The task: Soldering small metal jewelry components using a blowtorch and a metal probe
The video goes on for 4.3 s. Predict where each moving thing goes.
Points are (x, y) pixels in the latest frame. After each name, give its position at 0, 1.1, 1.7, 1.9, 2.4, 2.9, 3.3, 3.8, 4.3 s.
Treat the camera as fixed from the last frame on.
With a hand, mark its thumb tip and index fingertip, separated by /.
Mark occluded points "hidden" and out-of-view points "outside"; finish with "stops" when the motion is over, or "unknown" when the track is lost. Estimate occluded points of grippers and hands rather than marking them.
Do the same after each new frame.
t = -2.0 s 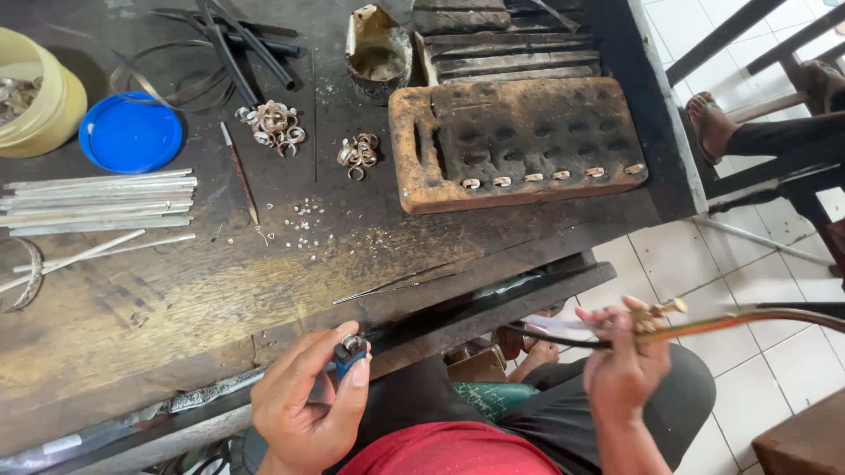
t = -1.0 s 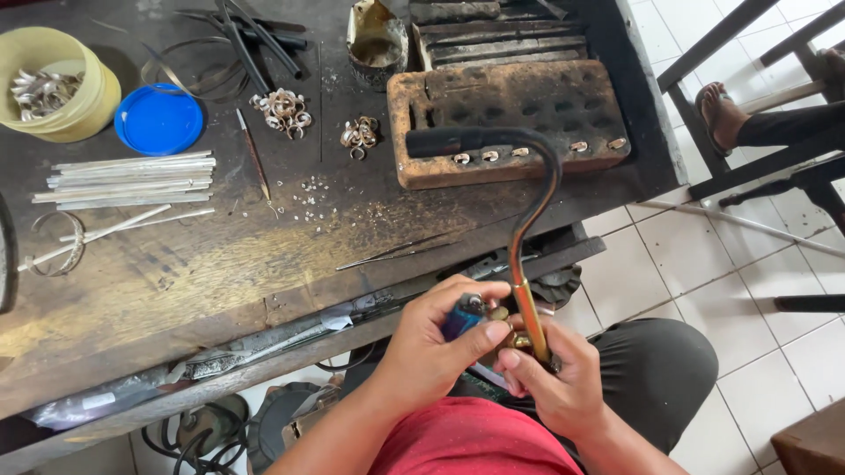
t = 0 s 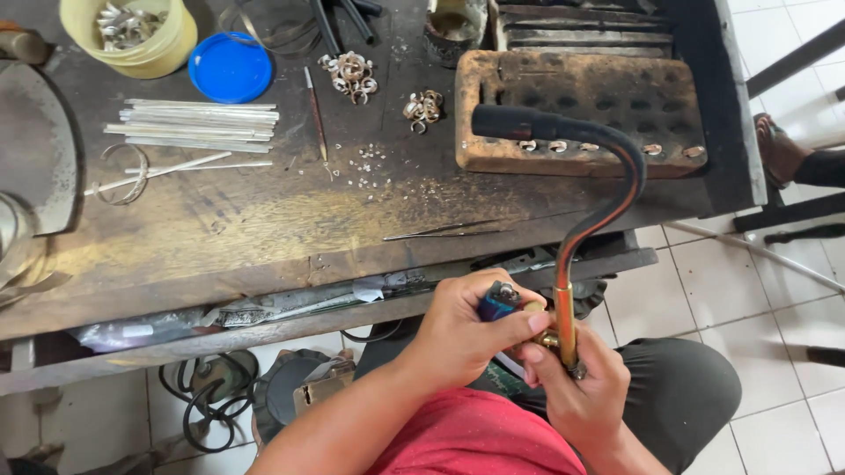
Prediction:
gooseneck blowtorch: (568, 248) (536, 261) (630, 237) (665, 254) (690, 264) (727, 273) (718, 264) (716, 267) (741, 253)
blue lighter: (496, 303) (440, 207) (394, 283) (200, 225) (186, 221) stops
metal tweezers: (442, 232) (442, 232) (442, 232) (442, 232) (442, 232) (441, 227) (423, 220) (287, 148) hidden
left hand: (548, 319)/(524, 322) (388, 146)/(477, 196) (369, 263)/(433, 260) (210, 238)/(202, 199) (399, 256)/(387, 217) (394, 227)/(392, 225) (373, 224)/(374, 222) (255, 190)/(257, 193) (394, 111)/(364, 119)
right hand: (535, 345)/(539, 323) (518, 335)/(519, 314) (569, 313)/(568, 307) (597, 303)/(605, 277) (633, 275)/(645, 247) (663, 286)/(665, 281) (657, 274)/(661, 270) (651, 281)/(659, 277) (671, 279)/(673, 280)

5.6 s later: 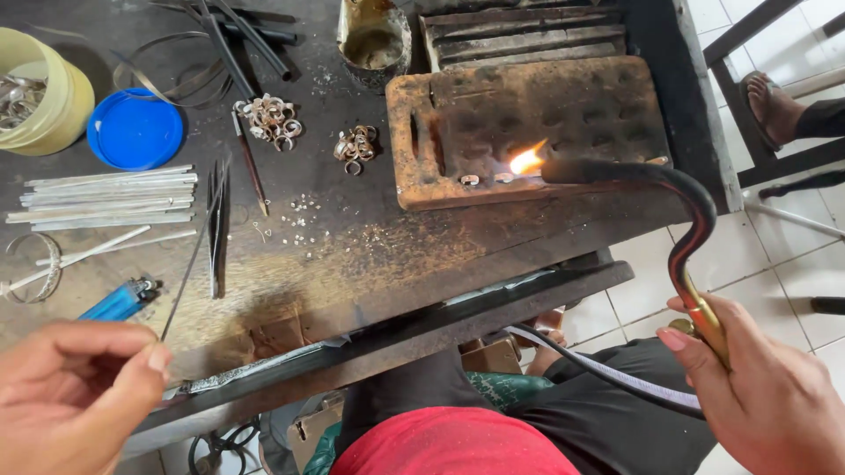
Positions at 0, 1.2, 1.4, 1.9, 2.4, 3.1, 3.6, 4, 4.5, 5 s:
gooseneck blowtorch: (680, 259) (706, 268) (704, 272) (658, 278) (658, 278) (668, 272) (704, 272) (686, 288) (680, 284) (674, 276)
thin metal probe: (193, 257) (297, 328) (370, 272) (383, 237) (383, 252) (381, 253) (397, 252) stops
left hand: (160, 350)/(151, 344) (335, 313)/(335, 310) (384, 270)/(390, 246) (389, 243)/(392, 229) (390, 257)/(392, 239) (380, 259)/(387, 245) (398, 268)/(401, 251) stops
right hand: (676, 339)/(680, 307) (695, 344)/(688, 314) (686, 351)/(682, 329) (659, 360)/(669, 329) (653, 361)/(665, 334) (665, 360)/(673, 348) (685, 354)/(695, 338) (671, 373)/(685, 358) (643, 362)/(655, 355) (649, 357)/(664, 366)

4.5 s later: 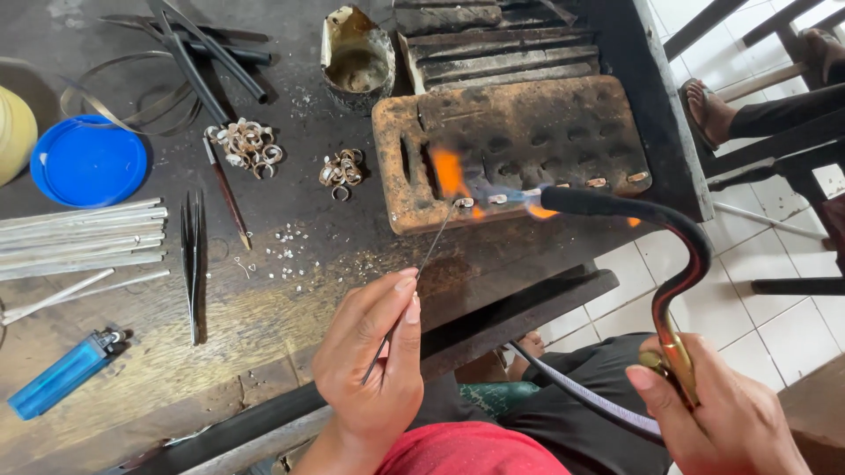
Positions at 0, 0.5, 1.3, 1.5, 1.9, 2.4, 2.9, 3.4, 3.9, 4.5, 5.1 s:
gooseneck blowtorch: (665, 293) (659, 285) (661, 299) (656, 298) (691, 294) (676, 295) (683, 295) (692, 298) (672, 299) (658, 301) (688, 295)
right hand: (639, 371)/(647, 362) (643, 365)/(656, 372) (647, 374)/(656, 369) (644, 375)/(652, 359) (665, 365)/(681, 372) (665, 376)/(674, 363) (668, 373)/(678, 367) (672, 376)/(680, 366) (661, 377)/(668, 363) (655, 380)/(657, 367) (671, 370)/(680, 370)

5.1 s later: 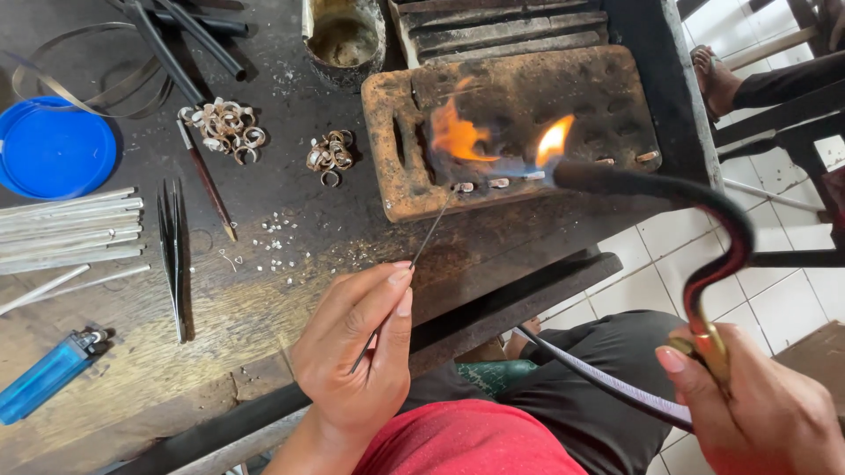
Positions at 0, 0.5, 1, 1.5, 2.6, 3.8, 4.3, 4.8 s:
gooseneck blowtorch: (698, 280) (680, 290) (676, 289) (694, 288) (677, 285) (688, 284) (664, 289) (662, 288)
right hand: (678, 357)/(688, 356) (668, 364)/(669, 351) (663, 365)/(670, 348) (673, 363)/(681, 356) (664, 368)/(677, 365) (670, 357)/(682, 357) (656, 370)/(661, 354) (654, 369)/(658, 355)

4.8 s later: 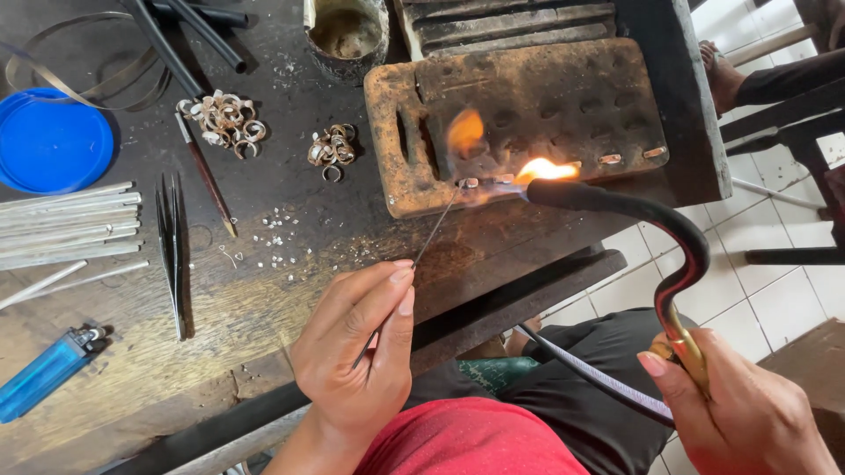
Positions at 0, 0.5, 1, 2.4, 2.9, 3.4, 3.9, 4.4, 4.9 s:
gooseneck blowtorch: (668, 286) (692, 287) (691, 283) (703, 281) (694, 284) (663, 287) (680, 289) (742, 291) (677, 290)
right hand: (660, 367)/(664, 354) (672, 365)/(682, 353) (673, 361)/(681, 349) (677, 363)/(691, 359) (675, 365)/(682, 355) (658, 367)/(663, 361) (664, 372)/(676, 365) (699, 361)/(698, 377) (661, 370)/(673, 357)

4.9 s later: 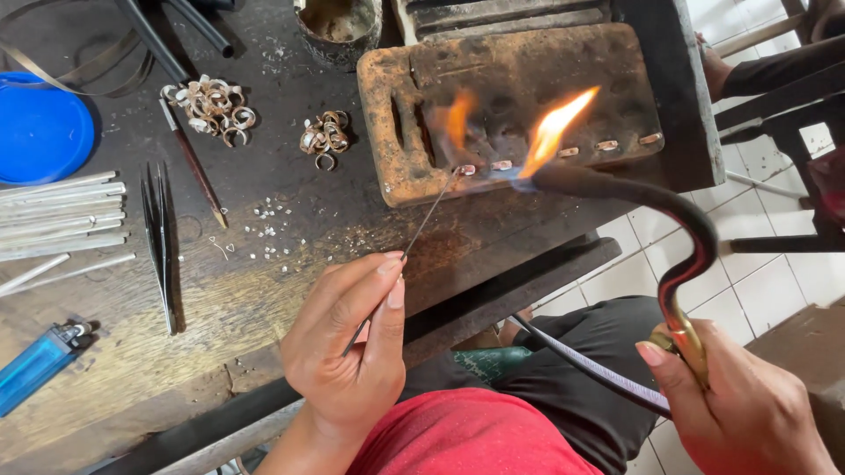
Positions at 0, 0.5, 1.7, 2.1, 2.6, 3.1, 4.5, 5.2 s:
gooseneck blowtorch: (672, 277) (668, 279) (675, 280) (701, 279) (676, 279) (733, 278) (688, 278) (670, 279)
right hand: (657, 356)/(668, 342) (657, 357)/(668, 353) (662, 361)/(672, 355) (680, 362)/(696, 363) (669, 361)/(688, 367) (704, 348)/(706, 342) (672, 360)/(682, 352) (664, 363)/(671, 351)

